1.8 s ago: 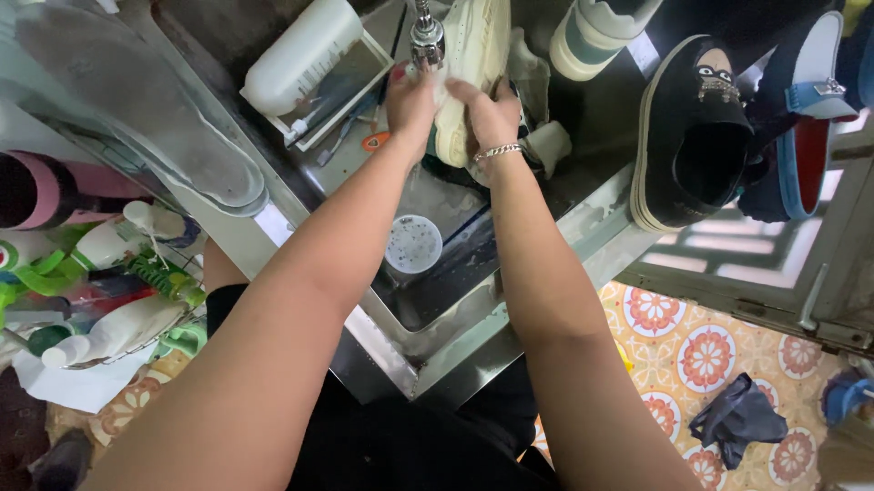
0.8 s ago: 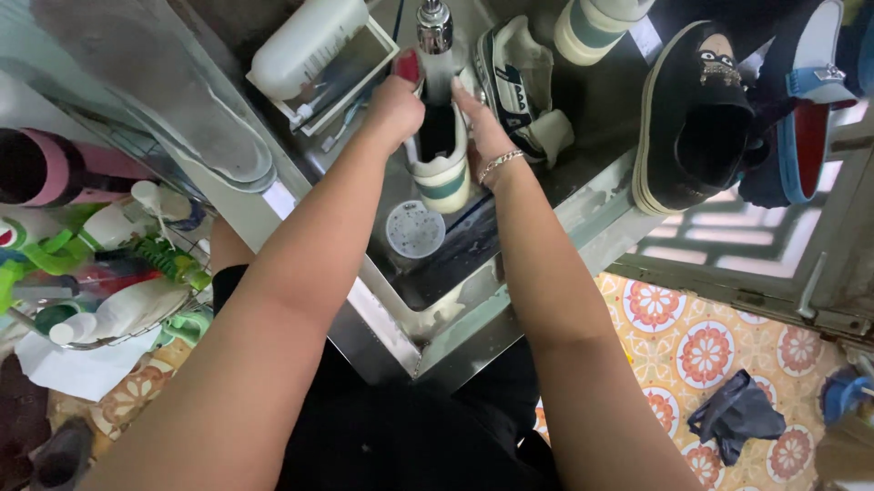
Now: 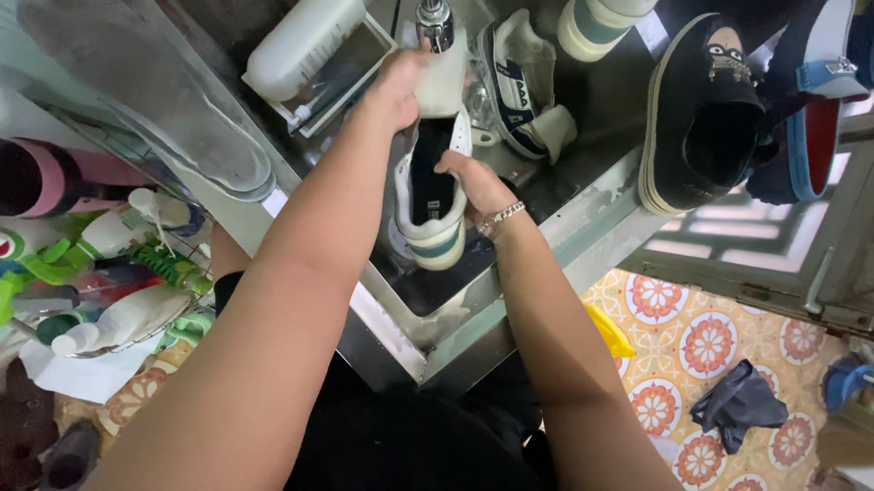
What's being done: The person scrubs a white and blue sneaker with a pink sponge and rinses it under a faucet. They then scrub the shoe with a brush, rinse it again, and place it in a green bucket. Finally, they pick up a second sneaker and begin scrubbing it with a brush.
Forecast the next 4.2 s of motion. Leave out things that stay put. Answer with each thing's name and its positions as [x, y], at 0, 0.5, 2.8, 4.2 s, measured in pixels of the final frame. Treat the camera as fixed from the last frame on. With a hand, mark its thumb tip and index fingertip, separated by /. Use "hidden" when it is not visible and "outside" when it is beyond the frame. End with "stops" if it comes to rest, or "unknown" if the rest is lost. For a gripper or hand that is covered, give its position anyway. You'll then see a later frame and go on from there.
white sneaker with blue-green heel: [434, 170] [448, 182] [488, 66] [438, 91]
left hand: [441, 56]/[455, 55] [447, 57]/[468, 66] [350, 24]/[335, 22] [410, 150]/[428, 102]
right hand: [440, 164]/[429, 168] [458, 165]/[450, 176] [494, 104]/[529, 72] [407, 83]/[415, 50]

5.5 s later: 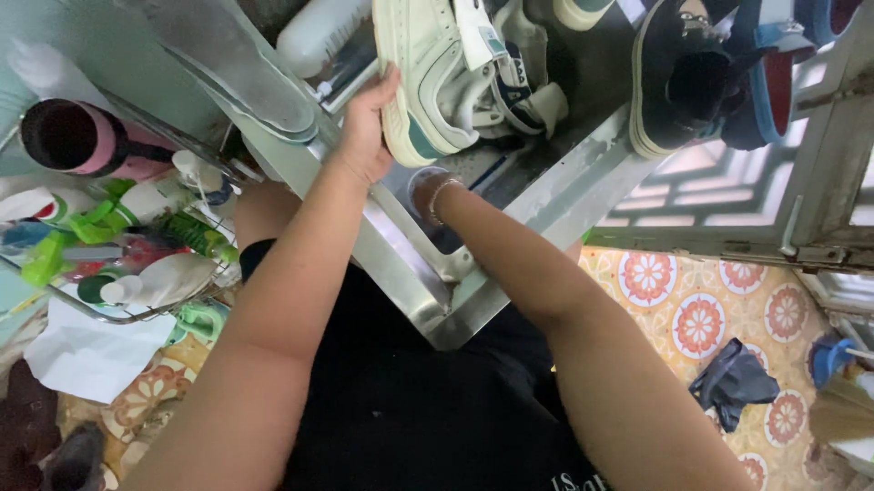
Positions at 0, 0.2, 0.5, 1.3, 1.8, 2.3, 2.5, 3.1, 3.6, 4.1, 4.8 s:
white sneaker with blue-green heel: [426, 75] [432, 68] [447, 87] [502, 150] [504, 151] [508, 152] stops
orange-handled scrub brush: hidden hidden [546, 151] [556, 173] [559, 182] [539, 198] [584, 168] [582, 177] [544, 211] [551, 195] [536, 209]
left hand: [392, 68]/[416, 58] [392, 72]/[424, 61] [407, 74]/[441, 69] [479, 132]/[498, 139] [479, 133]/[500, 140] [485, 136]/[499, 151] [484, 139]/[495, 156] [491, 142]/[492, 165] [493, 141]/[491, 163] stops
right hand: [439, 204]/[444, 190] [438, 198]/[443, 192] [540, 161]/[554, 151] [545, 168]/[546, 158] [528, 198]/[532, 182] [537, 207]/[534, 189] [550, 181]/[559, 168] [551, 196]/[556, 178] [522, 222]/[531, 206] [536, 197]/[548, 175] [520, 211]/[525, 201]

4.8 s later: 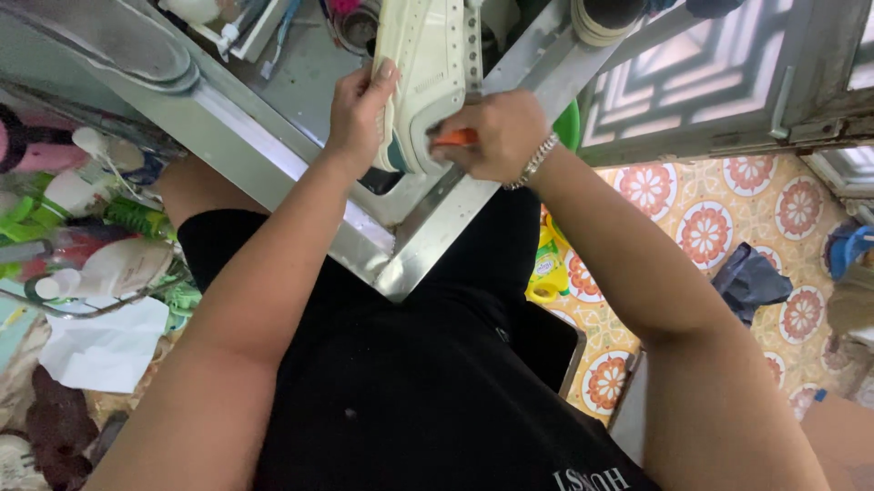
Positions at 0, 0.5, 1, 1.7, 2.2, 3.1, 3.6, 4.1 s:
white sneaker with blue-green heel: [423, 79] [427, 82] [426, 83] [425, 84] [431, 98] [417, 87] [428, 88] [430, 88]
orange-handled scrub brush: [451, 138] [484, 114] [496, 101] [448, 141] [450, 172] [472, 109] [433, 151] [428, 153]
left hand: [391, 64]/[404, 88] [392, 69]/[403, 95] [388, 67]/[399, 95] [395, 75]/[401, 88] [399, 77]/[405, 74] [373, 55]/[396, 78] [387, 60]/[392, 85] [387, 65]/[393, 94]
right hand: [450, 145]/[453, 132] [478, 110]/[494, 98] [471, 120]/[485, 107] [455, 125]/[447, 149] [435, 171]/[444, 175] [461, 112]/[474, 104] [434, 135]/[441, 158] [441, 147]/[442, 162]

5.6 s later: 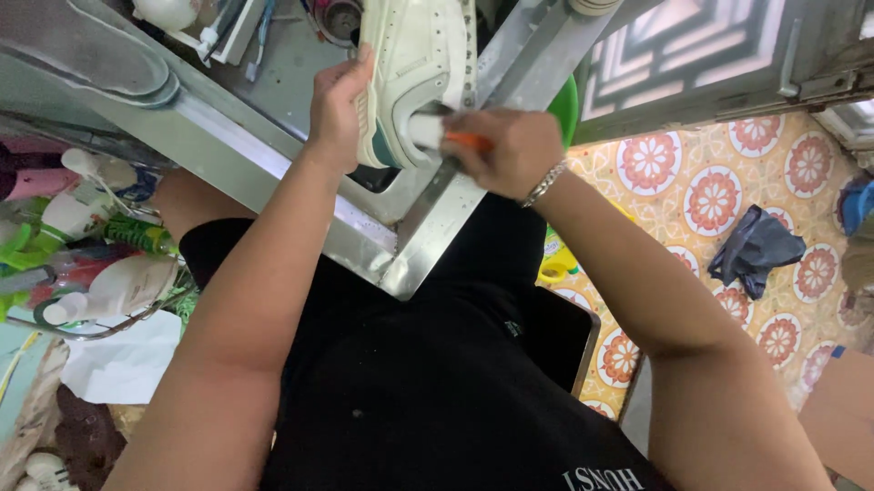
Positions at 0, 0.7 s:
white sneaker with blue-green heel: [415, 75] [286, 132]
orange-handled scrub brush: [451, 136] [398, 50]
left hand: [365, 49]/[397, 64] [216, 141]/[293, 123]
right hand: [448, 142]/[453, 124] [408, 68]/[412, 36]

